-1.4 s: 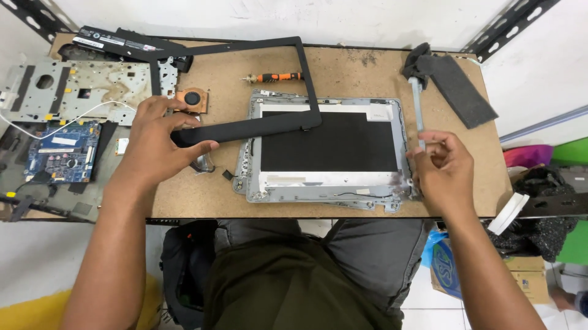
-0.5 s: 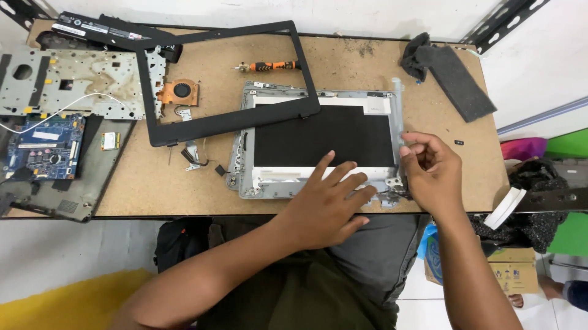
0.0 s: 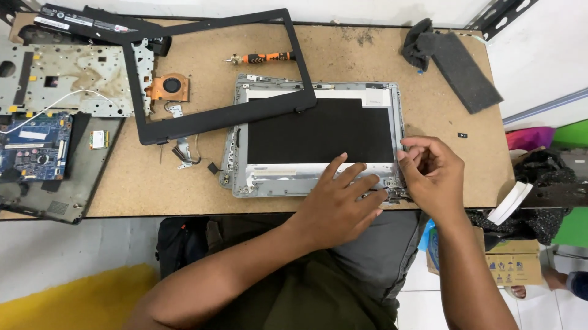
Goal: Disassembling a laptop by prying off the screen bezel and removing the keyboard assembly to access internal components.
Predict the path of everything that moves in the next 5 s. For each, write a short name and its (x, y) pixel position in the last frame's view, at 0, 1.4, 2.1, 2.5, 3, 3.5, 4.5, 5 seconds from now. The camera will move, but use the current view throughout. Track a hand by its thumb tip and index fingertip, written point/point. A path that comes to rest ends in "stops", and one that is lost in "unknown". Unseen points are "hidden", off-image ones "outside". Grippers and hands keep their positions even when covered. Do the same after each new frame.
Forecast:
left hand: (379, 211)/(383, 195) (377, 203)/(386, 208) (372, 203)/(382, 210) (374, 205)/(384, 210) (378, 208)/(384, 207) (378, 207)/(382, 207) (381, 207)/(392, 197) (383, 209)/(394, 197)
right hand: (402, 151)/(402, 143) (401, 153)/(405, 149) (399, 152)/(402, 150) (400, 153)/(402, 150) (398, 154)/(402, 150) (396, 157)/(401, 149) (394, 158)/(398, 152) (394, 169)/(399, 156)

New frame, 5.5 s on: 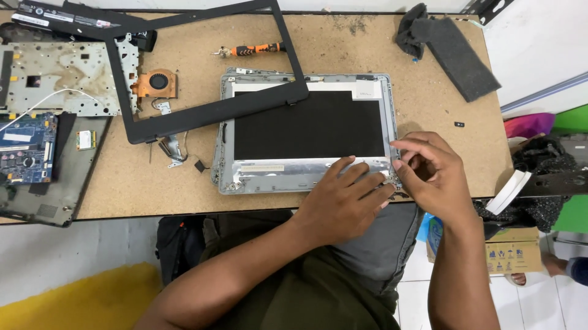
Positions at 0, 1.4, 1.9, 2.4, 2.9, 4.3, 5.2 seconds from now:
left hand: (384, 202)/(393, 188) (376, 196)/(378, 192) (379, 193)/(379, 193) (374, 195)/(374, 199) (379, 192)/(387, 179) (379, 195)/(386, 184) (376, 192)/(380, 180)
right hand: (395, 165)/(392, 144) (393, 164)/(386, 158) (395, 168)/(387, 159) (395, 173)/(398, 164) (398, 178)/(413, 174) (397, 174)/(409, 166) (411, 142)/(415, 148)

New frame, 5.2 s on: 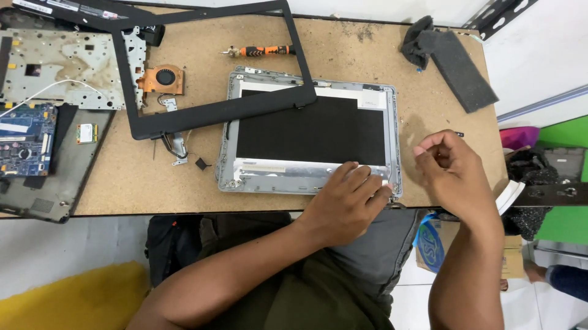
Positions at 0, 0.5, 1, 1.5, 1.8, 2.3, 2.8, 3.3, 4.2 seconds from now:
orange and black screwdriver: (259, 50) (259, 50) (255, 50) outside (435, 89) (443, 137) (450, 140) (453, 131) (325, 126)
left hand: (383, 196)/(387, 185) (383, 196)/(385, 186) (375, 193)/(377, 188) (373, 193)/(377, 188) (382, 197)/(381, 190) (381, 203)/(388, 187) (384, 204)/(390, 192) (380, 204)/(385, 198) (143, 118)/(145, 100)
right hand: (418, 149)/(421, 155) (381, 65)/(382, 73) (277, 52)/(267, 41) (295, 16)/(299, 19) (439, 112)/(439, 109) (460, 145)/(454, 143) (471, 151)/(475, 150) (474, 143)/(469, 135) (353, 126)/(345, 121)

